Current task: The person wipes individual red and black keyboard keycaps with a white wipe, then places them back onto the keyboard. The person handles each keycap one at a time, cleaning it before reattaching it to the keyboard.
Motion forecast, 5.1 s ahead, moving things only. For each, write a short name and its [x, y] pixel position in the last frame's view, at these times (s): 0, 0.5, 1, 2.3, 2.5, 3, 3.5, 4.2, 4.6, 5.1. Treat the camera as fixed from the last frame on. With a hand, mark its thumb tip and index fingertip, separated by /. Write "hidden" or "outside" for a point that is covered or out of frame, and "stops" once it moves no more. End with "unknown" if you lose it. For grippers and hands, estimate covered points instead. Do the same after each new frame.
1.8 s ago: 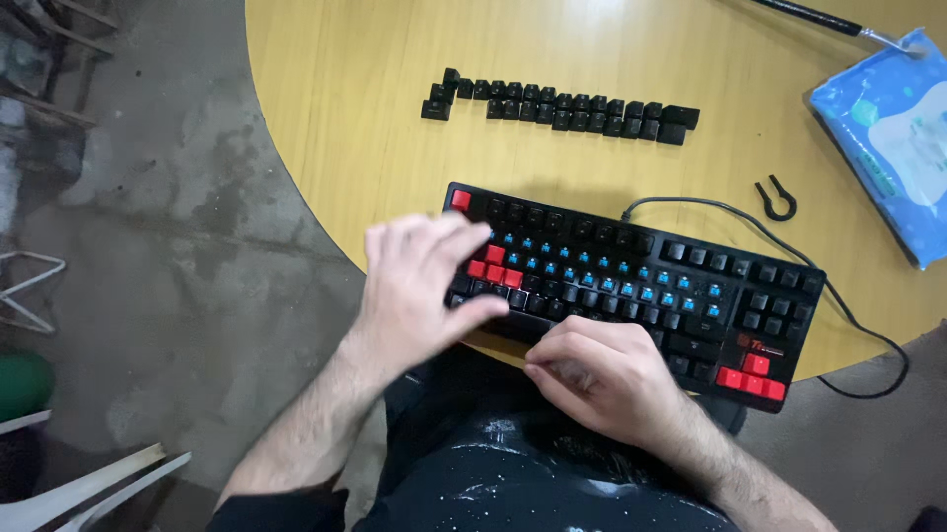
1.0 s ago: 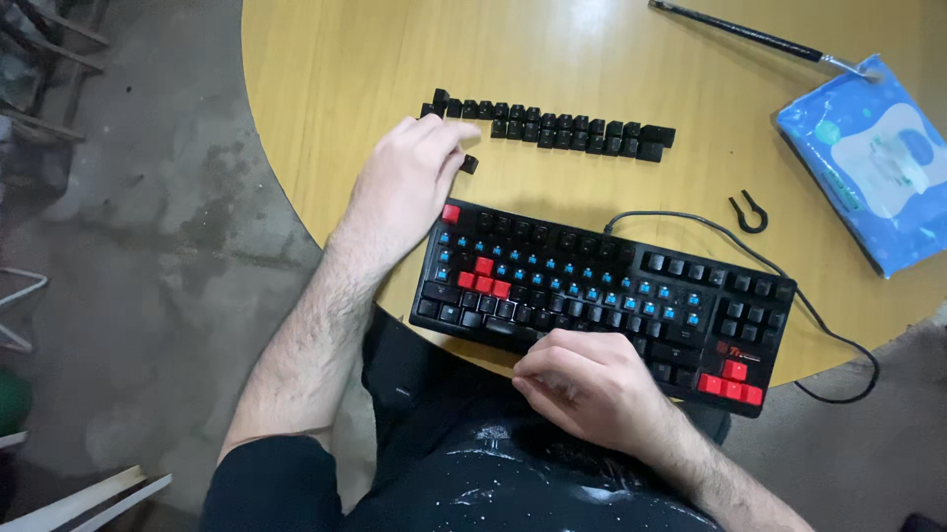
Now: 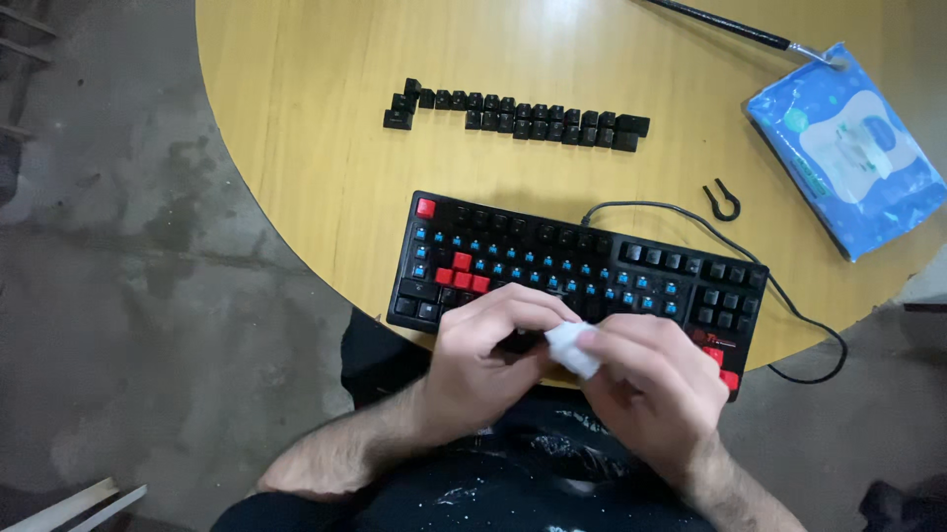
white wipe: [573, 349] [582, 343] [594, 319] [581, 330] [580, 333] [572, 328] [592, 330] [594, 343] [594, 357] [599, 342]
small black keycap: [458, 203] [501, 257] [558, 328] hidden hidden hidden hidden [555, 322] [551, 327] [547, 334]
left hand: [577, 343]/[568, 327] [571, 335]/[573, 324] [569, 333]/[569, 315] [567, 336]/[573, 324] [569, 334]/[569, 327] [565, 343]/[569, 326] [561, 324]/[563, 319] [561, 334]/[559, 313] [571, 347]/[559, 321] [559, 340]/[554, 319]
right hand: [578, 350]/[583, 336] [586, 337]/[590, 335] [594, 311]/[592, 305] [578, 330]/[575, 322] [577, 336]/[569, 329] [563, 336]/[561, 322] [590, 325]/[579, 316] [571, 329]/[577, 323] [582, 343]/[574, 341] [583, 326]/[579, 324]

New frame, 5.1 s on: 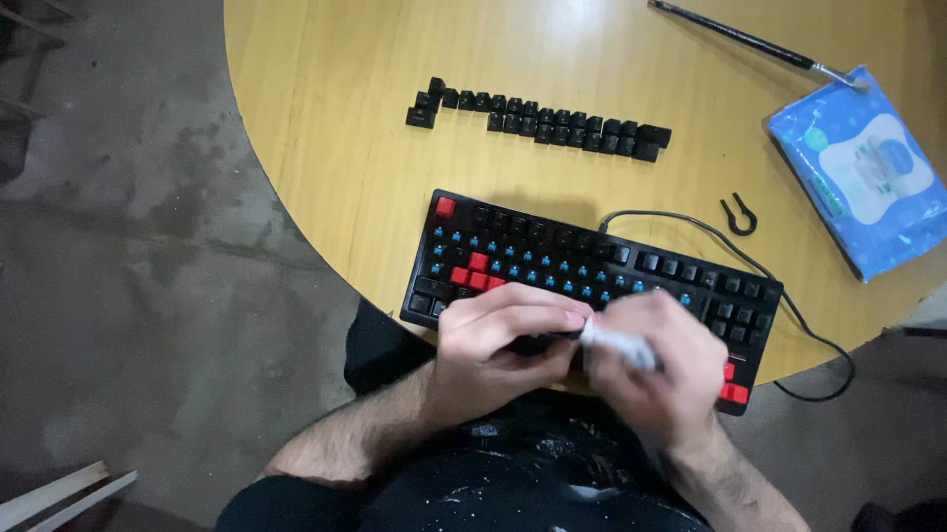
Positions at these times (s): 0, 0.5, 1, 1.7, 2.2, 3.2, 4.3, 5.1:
white wipe: [617, 346] [602, 337] [618, 339] [613, 346] [625, 338] [583, 350] hidden hidden
left hand: [580, 341]/[578, 320] [575, 326]/[585, 304] [585, 333]/[582, 318] [573, 314]/[588, 305] [573, 342]/[580, 337] [532, 344]/[535, 331] [478, 284]/[481, 277] [513, 193]/[495, 108]
right hand: [602, 330]/[597, 327] [588, 334]/[582, 324] [593, 334]/[600, 320] [603, 325]/[601, 321] [611, 342]/[603, 320] [528, 349]/[545, 337] [495, 271]/[499, 275] [539, 305]/[530, 265]

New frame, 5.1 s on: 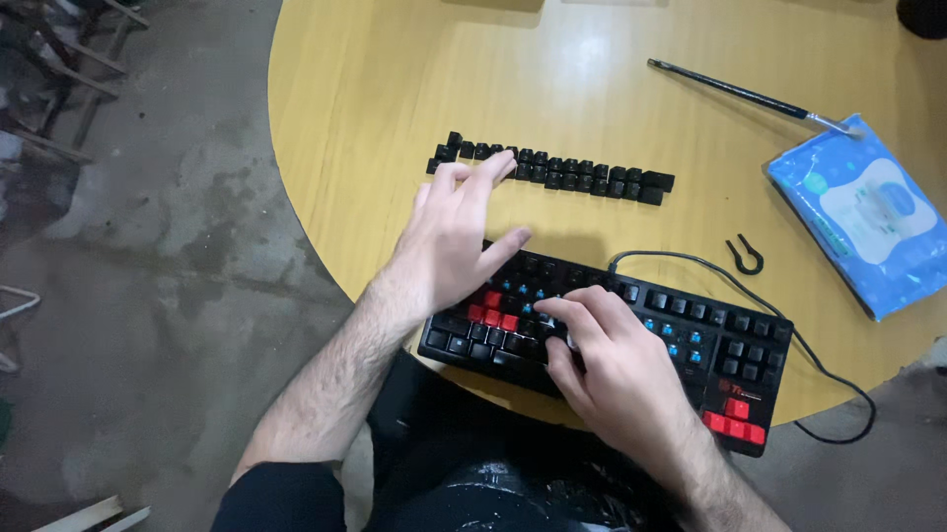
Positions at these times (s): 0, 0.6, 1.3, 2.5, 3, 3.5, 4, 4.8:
white wipe: hidden [575, 344] [619, 347] [592, 372] [628, 380] [617, 375] [594, 377] [606, 377]
small black keycap: [507, 171] [501, 196] [564, 328] hidden [580, 361] hidden hidden hidden
left hand: [526, 233]/[509, 158] [495, 205]/[506, 183] [555, 328]/[571, 319] [585, 369]/[584, 361] [587, 375]/[576, 354] [582, 365]/[585, 357] [589, 367]/[588, 363] [586, 364]/[582, 355]
right hand: [552, 339]/[543, 301] [576, 355]/[556, 309] [626, 350]/[609, 342] [605, 375]/[599, 374] [612, 363]/[613, 362] [606, 361]/[605, 359] [598, 370]/[588, 371] [594, 362]/[588, 359]

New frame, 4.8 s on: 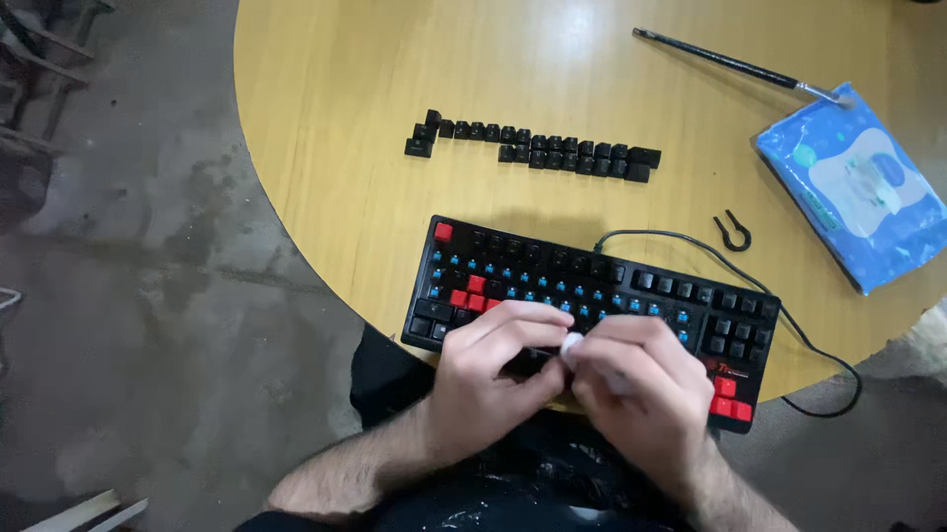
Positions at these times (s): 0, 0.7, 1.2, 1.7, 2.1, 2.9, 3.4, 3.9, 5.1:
white wipe: [592, 361] [594, 357] [601, 352] [691, 328] [649, 339] [612, 363] [573, 374] [537, 316] [575, 407]
small black keycap: hidden [565, 341] hidden hidden hidden hidden hidden [504, 311] [508, 297]
left hand: [571, 348]/[566, 340] [571, 343]/[566, 328] [563, 329]/[570, 326] [559, 298]/[553, 298] [527, 294]/[541, 283] [571, 349]/[578, 336] [522, 366]/[520, 353] [502, 326]/[492, 320] [393, 195]/[398, 152]
right hand: [579, 346]/[573, 343] [607, 352]/[601, 359] [593, 339]/[583, 334] [683, 308]/[680, 292] [640, 329]/[629, 315] [581, 347]/[582, 341] [518, 375]/[532, 359] [519, 302]/[514, 291] [560, 418]/[540, 352]

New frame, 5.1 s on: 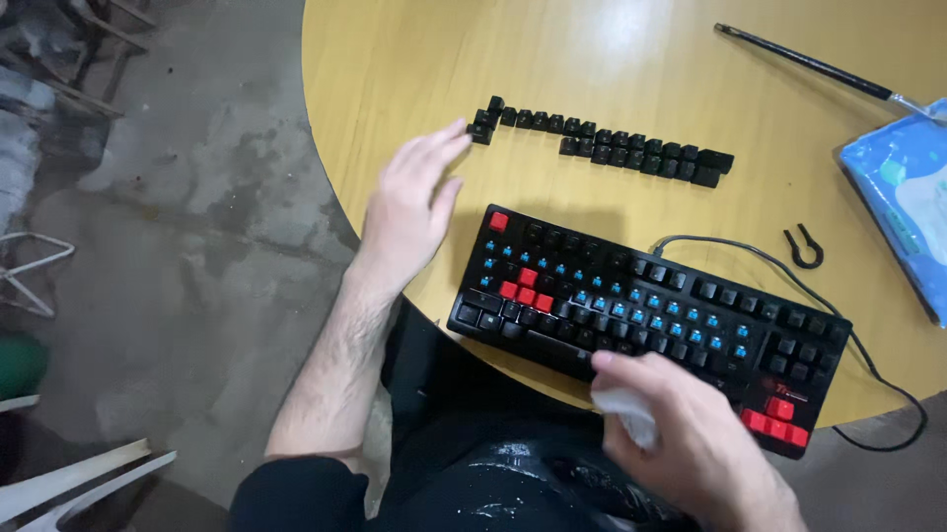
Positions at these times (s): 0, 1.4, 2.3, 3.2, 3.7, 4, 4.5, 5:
white wipe: [627, 411] [641, 412] [636, 418] [652, 399] [661, 390] [664, 409] [657, 407] [669, 407]
wide black keycap: [478, 134] [587, 391] [593, 367] [607, 373] stops
left hand: [455, 179]/[466, 136] [591, 395]/[611, 385] [597, 384]/[587, 377] [621, 398]/[616, 386] [616, 389]/[607, 376] [607, 402]/[618, 398] [607, 396]/[614, 395] [614, 392]/[607, 378]
right hand: [607, 420]/[597, 351] [606, 392]/[621, 388] [604, 398]/[607, 379] [639, 380]/[632, 370] [628, 379]/[629, 367] [633, 395]/[628, 383] [627, 391]/[625, 377] [639, 388]/[646, 378]

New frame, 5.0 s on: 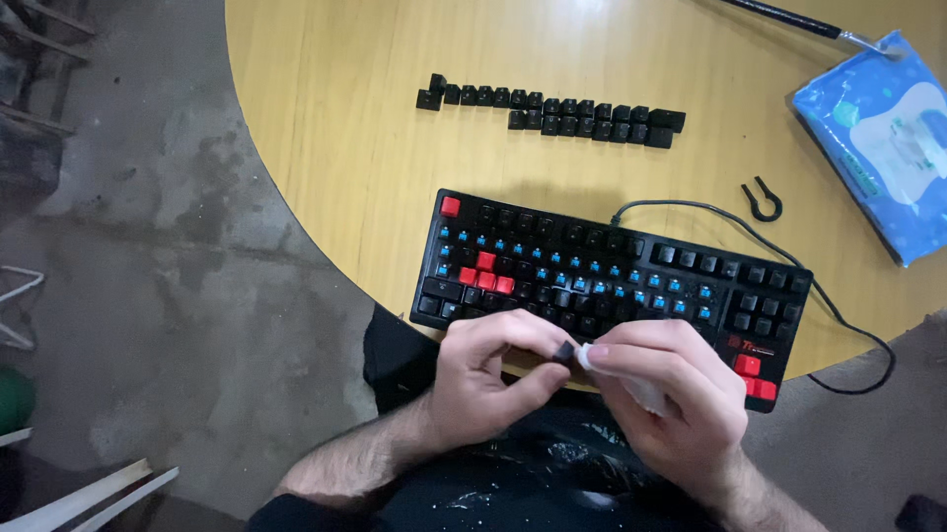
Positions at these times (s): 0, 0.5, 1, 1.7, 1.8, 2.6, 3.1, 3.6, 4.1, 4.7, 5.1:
white wipe: [621, 377] [627, 373] [622, 370] [625, 367] [654, 364] [623, 382] [615, 378] [621, 400] [695, 360] [540, 353] hidden
wide black keycap: [565, 353] [570, 362] [566, 367] [563, 359] [566, 352] [577, 341] [584, 334] [580, 341] [582, 335] [474, 326] [426, 267]
left hand: [566, 368]/[559, 355] [576, 379]/[576, 346] [568, 371]/[570, 350] [570, 365]/[566, 347] [572, 353]/[567, 345] [574, 347]/[582, 334] [578, 363]/[582, 338] [569, 362]/[563, 358] [566, 334]/[561, 344] [477, 332]/[486, 316] [427, 274]/[431, 259]
right hand: [592, 360]/[596, 350] [588, 358]/[597, 347] [581, 356]/[584, 345] [582, 354]/[581, 339] [615, 342]/[622, 335] [590, 348]/[588, 337] [579, 355]/[585, 340] [583, 369]/[581, 360] [677, 341]/[638, 341] [484, 338]/[492, 329] [444, 269]/[446, 271]

